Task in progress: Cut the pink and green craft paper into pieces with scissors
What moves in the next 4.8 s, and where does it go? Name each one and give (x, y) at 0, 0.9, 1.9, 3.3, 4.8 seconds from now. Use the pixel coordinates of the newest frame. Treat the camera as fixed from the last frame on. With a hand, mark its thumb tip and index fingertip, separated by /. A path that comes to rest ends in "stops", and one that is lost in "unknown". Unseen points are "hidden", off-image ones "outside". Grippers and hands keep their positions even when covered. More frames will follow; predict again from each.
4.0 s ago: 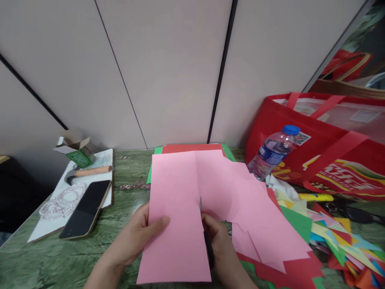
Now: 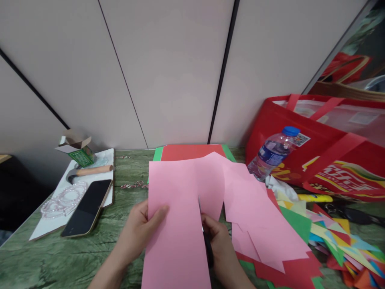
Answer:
large pink paper sheet: (176, 223) (179, 226) (179, 226) (176, 225) (174, 233)
left hand: (169, 206)/(166, 217) (174, 211)/(167, 226) (174, 212)/(169, 225) (161, 208)/(169, 214) (171, 211)/(166, 225)
right hand: (190, 239)/(193, 232) (187, 235)/(192, 220) (187, 234)/(193, 225) (192, 237)/(192, 231) (182, 241)/(185, 224)

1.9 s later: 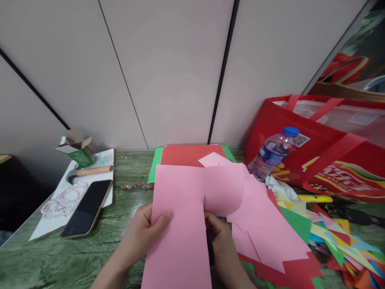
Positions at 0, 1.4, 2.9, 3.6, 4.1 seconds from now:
large pink paper sheet: (179, 226) (176, 226) (174, 233) stops
left hand: (174, 212)/(169, 225) (161, 208)/(169, 214) (171, 211)/(166, 226) (171, 212)/(168, 224) (172, 212)/(169, 224)
right hand: (187, 234)/(193, 226) (192, 237)/(192, 232) (182, 242)/(186, 224) (182, 240)/(185, 225) (184, 238)/(184, 225)

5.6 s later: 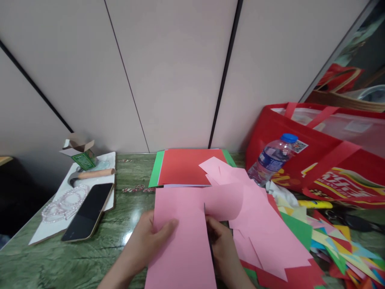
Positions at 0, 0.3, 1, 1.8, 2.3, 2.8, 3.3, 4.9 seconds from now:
black-handled scissors: (209, 239) (209, 237) (207, 238) (208, 230) (208, 234) (208, 236) (209, 237) outside
large pink paper sheet: (181, 237) (181, 234) (181, 237) (178, 264) (176, 274) (177, 274) (177, 276) (193, 243)
left hand: (178, 220)/(175, 232) (178, 219)/(175, 232) (176, 216)/(177, 223) (180, 224)/(181, 226) (176, 229)/(178, 235) (176, 230)/(179, 235) (175, 232)/(179, 233) (186, 221)/(181, 205)
right hand: (188, 242)/(191, 225) (189, 241)/(191, 228) (190, 243)/(188, 229) (191, 242)/(189, 222) (190, 247)/(193, 237) (189, 247)/(195, 240) (192, 247)/(198, 245) outside

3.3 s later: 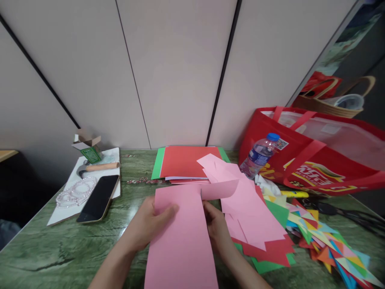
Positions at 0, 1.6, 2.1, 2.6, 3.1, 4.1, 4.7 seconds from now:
black-handled scissors: (205, 214) (325, 285) (315, 277) (243, 272) (222, 266) (181, 253) (181, 253)
large pink paper sheet: (180, 235) (193, 222) (187, 220) (165, 199) (168, 208) (198, 224) (196, 233)
bunch of pink paper pieces: (245, 207) (245, 207) (245, 207) (245, 207) (245, 207) (223, 197) (229, 225)
left hand: (179, 205)/(181, 208) (186, 202)/(181, 191) (178, 199)/(176, 195) (149, 186)/(150, 182) (154, 184)/(150, 177) (189, 208)/(183, 193) (184, 201)/(180, 190)
right hand: (192, 220)/(196, 218) outside/(313, 272) (332, 288)/(304, 271) (254, 269)/(237, 257) unknown

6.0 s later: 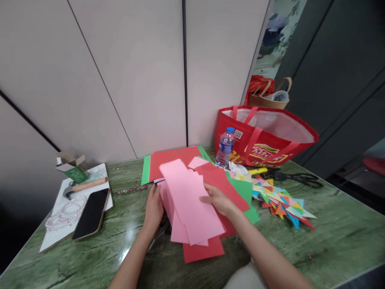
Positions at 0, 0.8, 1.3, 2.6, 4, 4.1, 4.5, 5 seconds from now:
large pink paper sheet: (168, 205) (177, 217) (177, 217) hidden hidden hidden hidden hidden
bunch of pink paper pieces: (192, 205) (175, 243) stops
red paper pieces: (226, 193) (216, 199) (222, 193) (188, 215) stops
green paper pieces: (243, 194) (243, 194) (243, 194) (243, 194) (217, 197) (219, 197) (217, 182) (193, 208)
left hand: (160, 198)/(163, 185) (172, 199)/(172, 189) (170, 196)/(170, 188) (169, 199)/(170, 190) (178, 214)/(176, 194) (178, 214)/(177, 194) (177, 211)/(176, 194) (168, 204)/(170, 191)
right hand: (199, 198)/(195, 185) (220, 192)/(228, 178) (226, 174)/(222, 170) (218, 180)/(217, 177) (222, 195)/(227, 187) (226, 190)/(229, 184) (221, 178)/(218, 173) (227, 196)/(227, 187)

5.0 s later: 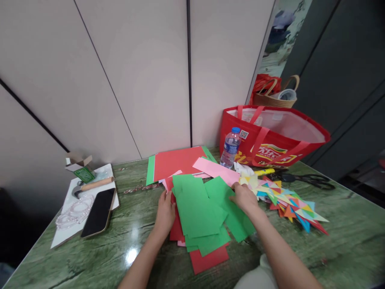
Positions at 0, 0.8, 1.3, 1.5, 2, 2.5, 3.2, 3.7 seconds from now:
bunch of pink paper pieces: (180, 243) (180, 243) (170, 186) (169, 186) (175, 163) (164, 145) (173, 149) (152, 164)
red paper pieces: (208, 258) (208, 258) (214, 269) (218, 270) (204, 262) (183, 147) (186, 147) (195, 224)
green paper pieces: (199, 209) (200, 215) (200, 222) (201, 223) (196, 210) (193, 179) (195, 175) (185, 192)
left hand: (173, 204)/(175, 191) (174, 199)/(170, 191) (183, 203)/(178, 194) (185, 203)/(179, 194) (185, 201)/(185, 190) (180, 192)/(172, 177) (192, 192)/(187, 179) (182, 186)/(177, 174)
right hand: (232, 197)/(233, 188) (202, 196)/(207, 197) (197, 203)/(196, 198) (196, 205)/(198, 188) (200, 198)/(197, 189) (194, 182)/(195, 175) (188, 193)/(195, 176) (191, 199)/(190, 185)

